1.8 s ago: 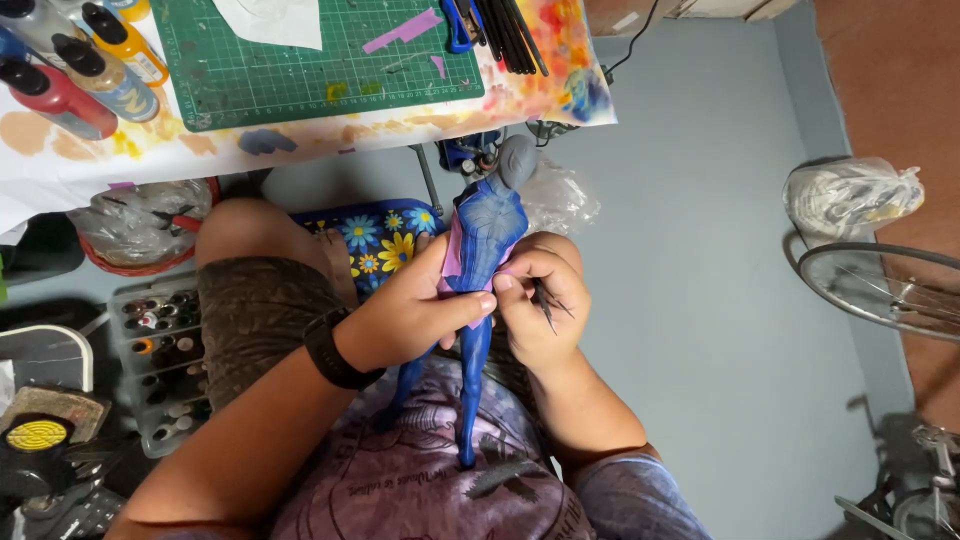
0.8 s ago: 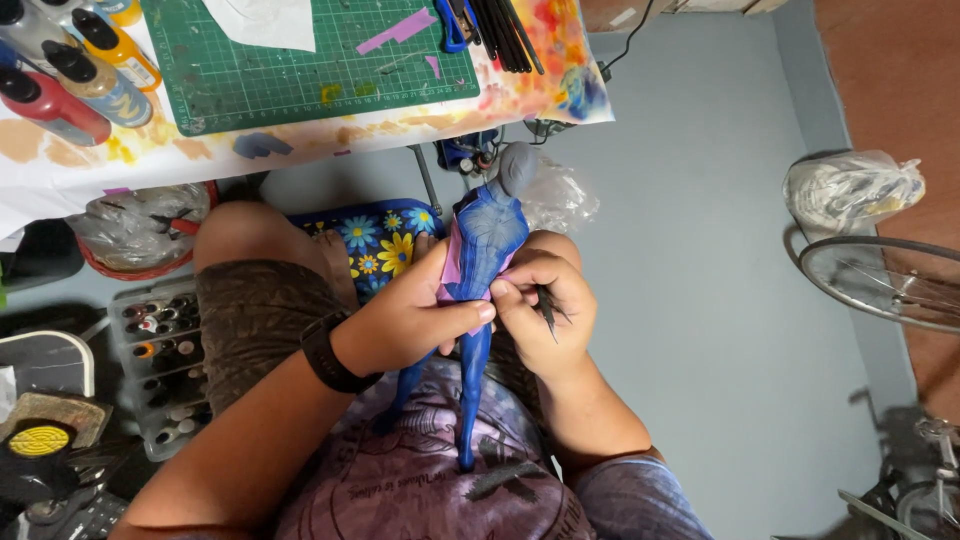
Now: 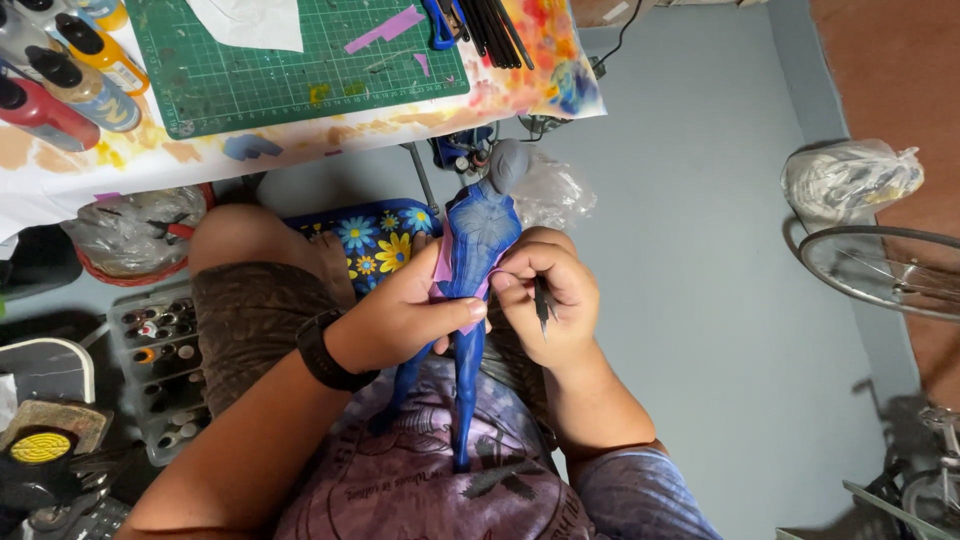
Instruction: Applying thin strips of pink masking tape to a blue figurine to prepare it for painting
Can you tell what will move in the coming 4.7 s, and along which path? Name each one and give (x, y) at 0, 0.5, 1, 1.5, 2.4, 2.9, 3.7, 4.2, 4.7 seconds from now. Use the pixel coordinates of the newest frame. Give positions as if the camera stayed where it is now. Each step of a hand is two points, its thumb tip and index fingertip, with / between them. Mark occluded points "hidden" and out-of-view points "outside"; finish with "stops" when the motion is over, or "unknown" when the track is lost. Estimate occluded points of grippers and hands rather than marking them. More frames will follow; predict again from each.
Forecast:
blue figurine: (470, 276) (471, 274) (471, 275) (467, 277) (465, 272) (462, 270) (462, 262) (452, 246) (451, 243)
black tweezers: (542, 300) (542, 306) (537, 293) (547, 284) (531, 294) (527, 297) (553, 253) (542, 237) (531, 230)
left hand: (483, 307)/(488, 251) (480, 307)/(488, 252) (481, 307)/(488, 249) (474, 309)/(477, 245) (480, 299)/(492, 241) (477, 301)/(487, 242) (475, 285)/(483, 226) (470, 277)/(480, 227) (477, 293)/(475, 228)
right hand: (495, 272)/(504, 263) (494, 267)/(505, 264) (496, 274)/(518, 253) (490, 276)/(528, 250) (498, 266)/(509, 259) (497, 266)/(500, 265) (495, 247)/(514, 252) (481, 231)/(509, 220) (446, 258)/(491, 211)

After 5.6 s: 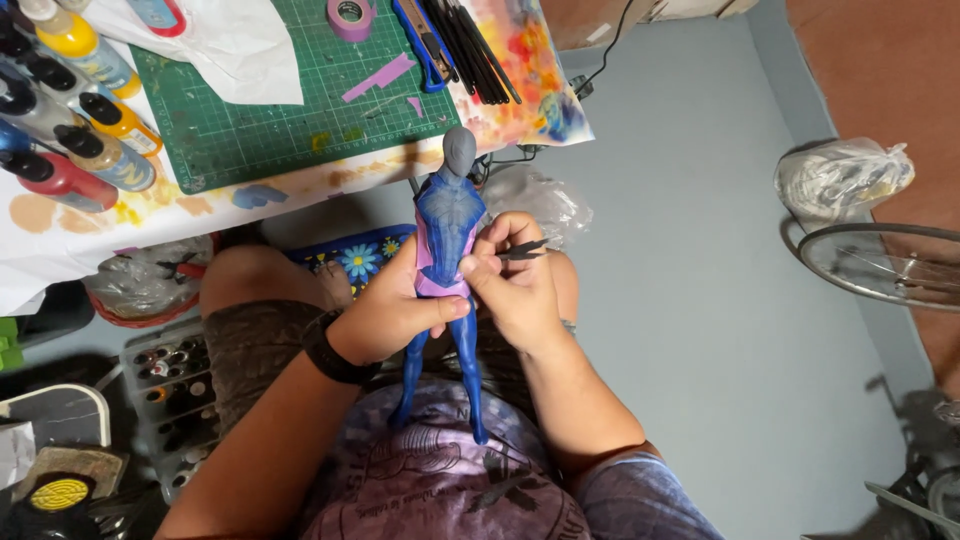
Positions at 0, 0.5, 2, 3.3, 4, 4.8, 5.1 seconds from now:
blue figurine: (444, 266) (442, 271) (293, 232) (298, 229) (293, 198) stops
black tweezers: (521, 251) (518, 242) (389, 117) (382, 116) (392, 102) (334, 43) (334, 44)
left hand: (466, 309)/(462, 243) (464, 310)/(465, 244) (328, 257)/(312, 224) (336, 254)/(319, 227) (325, 220)/(309, 182) stops
right hand: (462, 262)/(490, 239) (474, 230)/(489, 234) (408, 135)/(402, 116) (397, 133)/(390, 115) (405, 114)/(397, 92) (345, 98)/(348, 93) (336, 89)/(351, 95)

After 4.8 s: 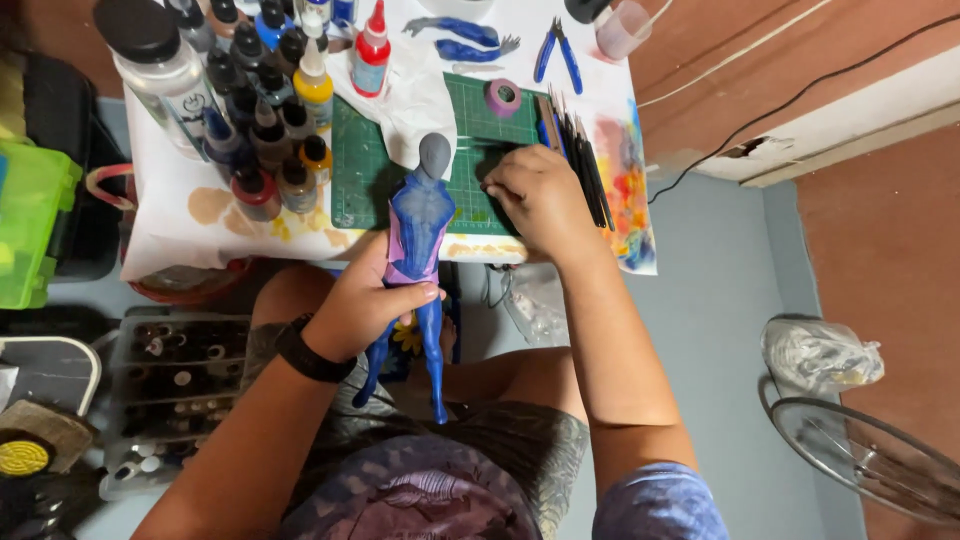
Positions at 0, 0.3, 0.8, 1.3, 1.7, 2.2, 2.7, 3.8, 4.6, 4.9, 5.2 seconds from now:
black tweezers: (492, 145) (493, 147) (496, 148) (482, 150) (489, 145) (479, 135) (510, 205) (494, 183) (489, 156) (496, 180) (472, 185)
right hand: (481, 187)/(488, 185) (479, 179)/(488, 187) (489, 182)/(498, 186) (478, 176)/(490, 181) (491, 176)/(499, 177) (485, 143)/(485, 129) (514, 219)/(516, 212) (486, 199)/(493, 178) (499, 172)/(503, 168) (489, 189)/(491, 183) (488, 190)/(493, 189)

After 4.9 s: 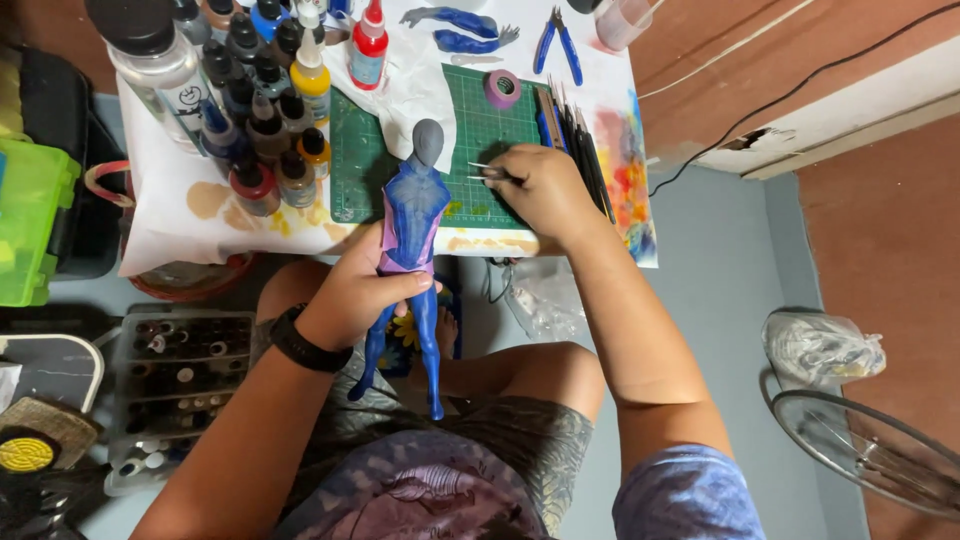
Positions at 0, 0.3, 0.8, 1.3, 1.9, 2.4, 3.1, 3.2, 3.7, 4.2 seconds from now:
blue figurine: (410, 247) (410, 248) (410, 247) (408, 247) (408, 246) (410, 246) (435, 204) (432, 205) (428, 202) (484, 275)
black tweezers: (495, 172) (472, 179) (492, 142) (472, 182) (470, 175) (541, 135) (513, 133) (496, 144) (554, 121) (630, 261)
thin pink masking tape strip: (492, 176) (492, 176) (492, 176) hidden hidden (526, 163) (531, 156) (531, 155) (536, 149) (607, 270)
left hand: (438, 278)/(431, 236) (437, 279)/(429, 232) (434, 279)/(429, 237) (434, 280)/(427, 237) (433, 278)/(430, 232) (436, 280)/(430, 241) (462, 227)/(459, 196) (461, 232)/(458, 201) (459, 233)/(449, 201) (506, 321)/(504, 277)
right hand: (488, 182)/(490, 176) (487, 184)/(493, 182) (501, 158)/(508, 151) (495, 184)/(495, 185) (488, 180)/(495, 177) (532, 159)/(527, 153) (506, 161)/(502, 153) (490, 166)/(487, 161) (529, 143)/(527, 140) (591, 265)/(591, 261)

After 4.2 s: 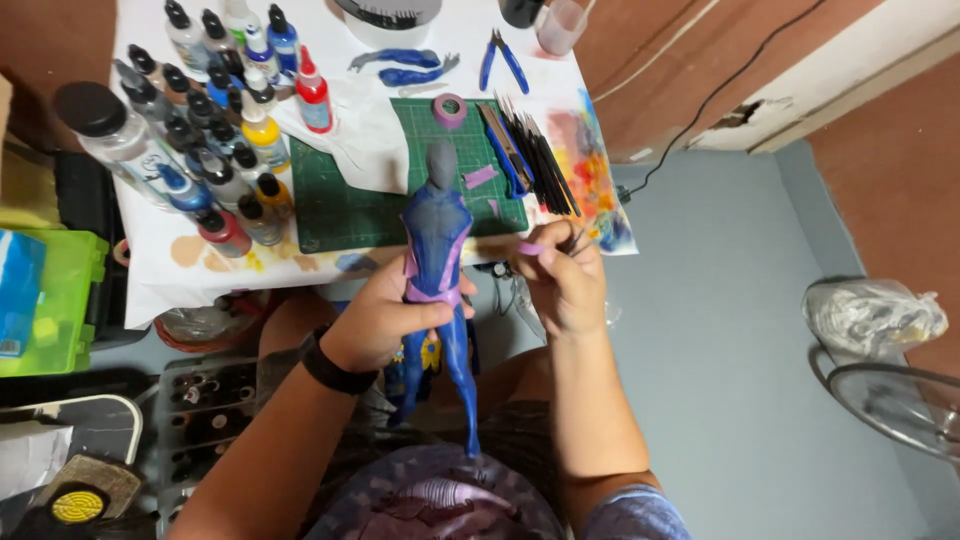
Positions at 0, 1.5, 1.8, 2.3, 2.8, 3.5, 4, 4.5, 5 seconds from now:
blue figurine: (434, 274) (474, 341) (479, 360) (481, 347) (481, 354) (475, 342) (475, 343) (483, 344) (482, 336)
black tweezers: (574, 241) (584, 379) (573, 379) (569, 377) (560, 338) (582, 341) (614, 365) (599, 365) (579, 360)
thin pink masking tape strip: (530, 249) (533, 347) (537, 334) (529, 323) (541, 319) (555, 315) (550, 349) (529, 353) (511, 348)
left hand: (459, 315)/(455, 274) (494, 382)/(517, 333) (490, 408)/(496, 362) (501, 395)/(502, 354) (504, 398)/(507, 324) (494, 387)/(500, 343) (484, 375)/(499, 342) (488, 379)/(497, 346) (496, 374)/(503, 333)
right hand: (537, 251)/(538, 248) (556, 348)/(568, 334) (555, 331)/(576, 333) (558, 330)/(573, 331) (523, 324)/(538, 308) (577, 317)/(573, 317) (553, 347)/(565, 345) (530, 353)/(551, 355) (509, 347)/(539, 357)

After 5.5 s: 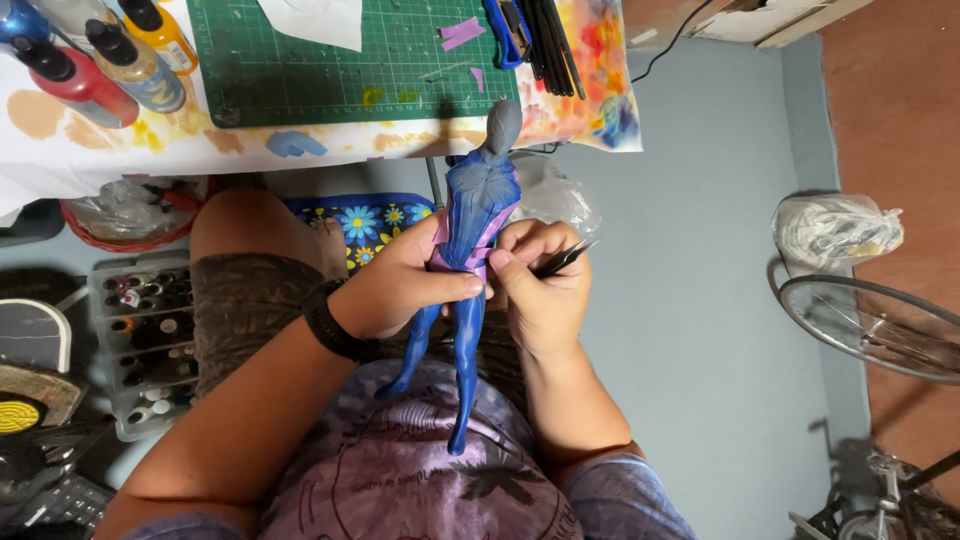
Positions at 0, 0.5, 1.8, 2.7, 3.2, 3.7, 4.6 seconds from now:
blue figurine: (465, 243) (466, 246) (475, 249) (466, 251) (464, 260) stops
black tweezers: (561, 260) (559, 252) (590, 241) (557, 256) (548, 273) stops
thin pink masking tape strip: (482, 255) (483, 255) (516, 250) (484, 261) (478, 272) stops
right hand: (492, 251)/(524, 260) (486, 252)/(521, 258) (524, 244)/(552, 249) (496, 260)/(525, 264) (485, 269)/(517, 280) stops

